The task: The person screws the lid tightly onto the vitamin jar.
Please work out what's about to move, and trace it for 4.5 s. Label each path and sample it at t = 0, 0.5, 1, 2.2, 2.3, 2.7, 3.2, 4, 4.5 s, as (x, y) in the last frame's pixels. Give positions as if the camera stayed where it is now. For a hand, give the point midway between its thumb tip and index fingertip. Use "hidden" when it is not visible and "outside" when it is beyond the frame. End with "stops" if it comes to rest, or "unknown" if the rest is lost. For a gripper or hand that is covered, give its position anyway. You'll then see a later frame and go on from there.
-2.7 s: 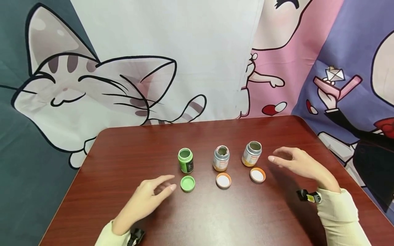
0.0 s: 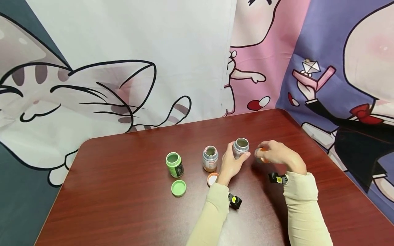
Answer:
grey jar lid with orange and white inside: (263, 153) (254, 136) (243, 137) (242, 142) stops
right hand: (257, 153) (255, 136) (246, 138) (244, 142) stops

